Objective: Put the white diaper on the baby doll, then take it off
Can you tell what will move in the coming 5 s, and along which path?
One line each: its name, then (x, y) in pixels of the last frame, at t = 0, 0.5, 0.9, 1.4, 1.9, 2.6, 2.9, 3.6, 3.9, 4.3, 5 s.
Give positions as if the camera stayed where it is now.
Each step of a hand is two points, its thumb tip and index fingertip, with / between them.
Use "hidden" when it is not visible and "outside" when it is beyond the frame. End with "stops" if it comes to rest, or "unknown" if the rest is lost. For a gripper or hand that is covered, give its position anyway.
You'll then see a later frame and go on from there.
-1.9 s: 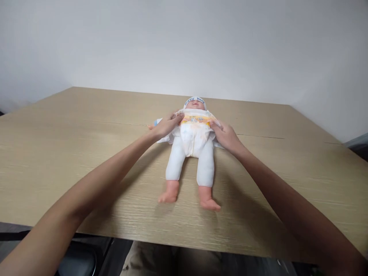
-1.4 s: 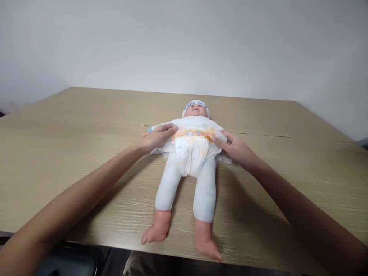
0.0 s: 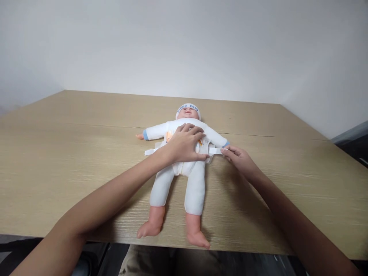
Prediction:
left hand: (209, 157)/(207, 139) (204, 154)/(206, 132) (183, 135)/(187, 124) (157, 150)/(151, 149) (158, 131)/(151, 141) (172, 132)/(169, 137) (170, 130)/(167, 133) (180, 174)/(172, 169) (180, 166)/(170, 169) (176, 164)/(176, 165) (177, 161)/(164, 154)
right hand: (219, 148)/(224, 157) (195, 139)/(200, 140) (199, 158)/(193, 138) (178, 142)/(175, 139) (167, 144)/(168, 135) (177, 135)/(173, 125) (185, 134)/(173, 124) (191, 173)/(193, 171) (187, 167)/(192, 171) (189, 170)/(189, 168) (193, 162)/(200, 157)

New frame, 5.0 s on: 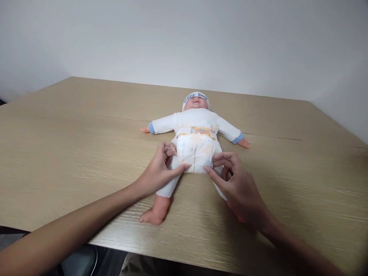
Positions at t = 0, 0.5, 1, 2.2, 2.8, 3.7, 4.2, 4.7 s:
baby doll in white outfit: (195, 144) (195, 144) (195, 144) (195, 144) (196, 145) outside outside outside
white diaper with orange print: (195, 150) (194, 151) (194, 152) (196, 150) (197, 151) outside outside outside
left hand: (188, 164)/(173, 154) (190, 166)/(186, 161) (186, 159)/(187, 156) (169, 135)/(166, 128) (174, 127)/(169, 120) outside outside outside
right hand: (207, 166)/(215, 160) (203, 169)/(207, 173) (205, 165)/(208, 171) (236, 140)/(239, 130) (220, 131)/(222, 126) outside outside outside

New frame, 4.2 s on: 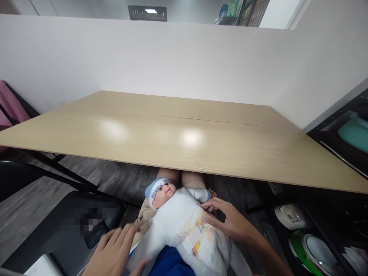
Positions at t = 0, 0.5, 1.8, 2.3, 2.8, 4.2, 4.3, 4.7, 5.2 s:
baby doll in white outfit: (190, 230) (192, 229) (192, 229) (188, 227) (181, 232) (179, 233) (179, 234) (180, 234) (178, 248)
white diaper with orange print: (209, 247) (214, 245) (226, 254) (217, 226) (211, 206) (201, 202) (201, 202) (198, 185) (198, 185)
left hand: (147, 249)/(148, 223) (204, 242)/(205, 229) (237, 250)/(227, 229) (231, 250)/(226, 226) (221, 265)/(220, 237) outside/(215, 244) outside/(216, 243) outside/(220, 245) (137, 249)/(134, 244)

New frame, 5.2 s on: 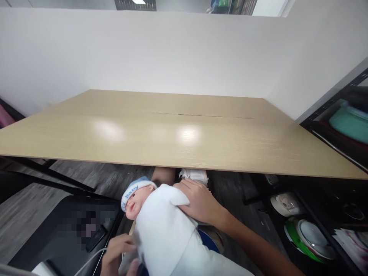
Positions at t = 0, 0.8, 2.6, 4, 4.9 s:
baby doll in white outfit: (178, 244) (200, 193) (191, 121) (188, 115) (188, 115)
white diaper with orange print: (195, 181) hidden hidden (197, 192) (197, 195)
left hand: (136, 249)/(133, 244) (163, 172)/(167, 152) (169, 114)/(166, 109) (193, 201)/(190, 204) (192, 219)/(189, 197)
right hand: (176, 199)/(173, 192) (222, 162)/(223, 158) unknown

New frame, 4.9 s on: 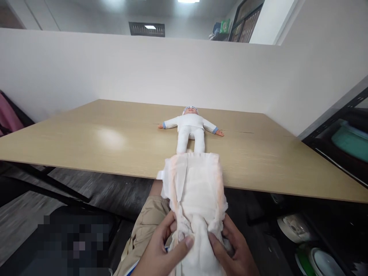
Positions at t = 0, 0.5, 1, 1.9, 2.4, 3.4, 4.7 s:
baby doll in white outfit: (190, 128) (190, 128) (190, 128) (190, 128) (189, 117) (192, 115) (189, 126)
white diaper with orange print: (197, 215) (191, 212) (189, 213) (186, 193) (188, 180) (188, 150) (188, 145)
left hand: (191, 245)/(188, 217) (185, 209)/(182, 212) (185, 216)/(182, 210) (193, 157)/(200, 157) (199, 130)/(206, 123) (199, 117)/(200, 109) (166, 151)/(179, 147)
right hand: (209, 231)/(205, 215) (204, 205)/(208, 205) (180, 186)/(180, 168) (181, 185)/(179, 166) (184, 171)/(180, 158) (182, 130)/(183, 133) (208, 151)/(199, 150)

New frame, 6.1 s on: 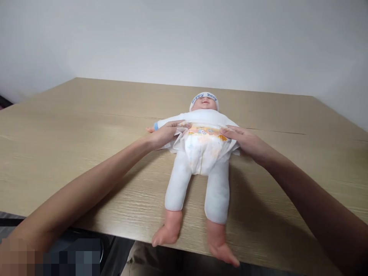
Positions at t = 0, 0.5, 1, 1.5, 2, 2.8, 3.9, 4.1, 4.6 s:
left hand: (193, 128)/(190, 130) (197, 112)/(197, 113) (230, 147)/(225, 135) (228, 153)/(225, 135) (225, 151)/(228, 126) (171, 140)/(164, 138) (189, 118)/(186, 121) (191, 124)/(185, 127) (182, 132)/(181, 132)

